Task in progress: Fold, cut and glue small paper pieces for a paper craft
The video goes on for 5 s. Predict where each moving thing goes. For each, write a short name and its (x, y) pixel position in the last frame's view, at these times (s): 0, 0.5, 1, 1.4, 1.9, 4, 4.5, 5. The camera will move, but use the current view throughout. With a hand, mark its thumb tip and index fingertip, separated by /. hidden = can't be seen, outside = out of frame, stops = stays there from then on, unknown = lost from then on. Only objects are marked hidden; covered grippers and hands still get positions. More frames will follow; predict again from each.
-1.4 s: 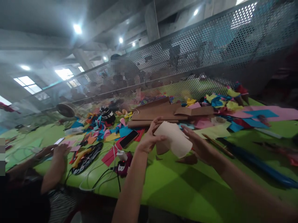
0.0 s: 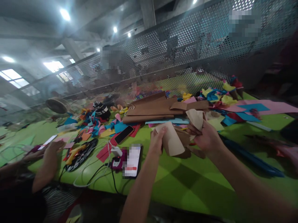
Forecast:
beige tissue roll: (171, 139) (172, 135) (136, 123) (138, 125) stops
beige tissue piece: (196, 120) (202, 117) (202, 121) (197, 121) (191, 119) (185, 130) (183, 134) (169, 132)
left hand: (166, 127)/(165, 127) (166, 123)/(167, 125) (141, 119)/(131, 114) (141, 121)/(133, 120) (195, 137)/(189, 122) (181, 132)/(180, 128) (180, 134)/(182, 131) (167, 128)/(170, 130)
right hand: (192, 113)/(199, 123) (198, 112)/(209, 118) (208, 110)/(216, 110) (204, 112)/(205, 111) (194, 115)/(191, 116) (184, 125)/(181, 119) (179, 129)/(179, 123) (172, 138)/(171, 134)

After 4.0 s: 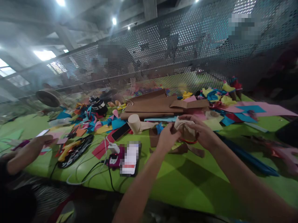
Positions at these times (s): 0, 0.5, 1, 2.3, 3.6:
beige tissue piece: (185, 129) (183, 133) (168, 130) (180, 128) (171, 129)
brown paper cone: (179, 149) (179, 149) (179, 149) (176, 134) (170, 134)
left hand: (181, 130)/(180, 127) (180, 132)/(182, 130) (167, 126)/(170, 128) (181, 134)/(179, 127) (179, 136)/(175, 130)
right hand: (185, 123)/(182, 118) (179, 127)/(180, 121) (172, 137)/(171, 132) (185, 128)/(180, 126) (179, 130)/(177, 131)

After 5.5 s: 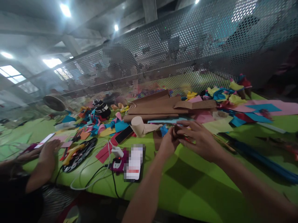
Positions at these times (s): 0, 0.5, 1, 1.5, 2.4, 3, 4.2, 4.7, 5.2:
brown paper cone: (176, 133) (176, 132) (165, 129) (170, 131) (169, 132) (174, 133) (178, 134) (179, 136) hidden
small yellow paper piece: hidden hidden (179, 138) (178, 137) (177, 132) (183, 129) (184, 131) (181, 133) (183, 135)
left hand: (185, 139)/(179, 130) (185, 137)/(180, 130) (176, 127)/(171, 126) (182, 134)/(175, 131) (176, 135)/(173, 132) (181, 138)/(178, 131) (189, 141)/(183, 131) (187, 142)/(183, 131) unknown
right hand: (181, 137)/(176, 135) (184, 134)/(179, 131) (187, 137)/(182, 135) (187, 134)/(181, 133) (186, 134)/(181, 134) (184, 128)/(186, 131) (184, 128)/(187, 129) (184, 132)/(181, 132) (182, 131)/(182, 131)

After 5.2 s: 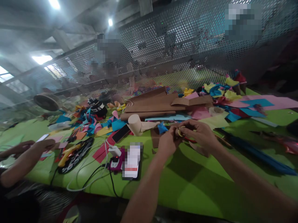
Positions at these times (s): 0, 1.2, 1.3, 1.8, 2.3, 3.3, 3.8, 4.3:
right hand: (179, 127)/(179, 128) (179, 130)/(183, 135) (179, 130)/(183, 136) (182, 132)/(182, 135) (184, 132)/(183, 134) (181, 134)/(181, 136) stops

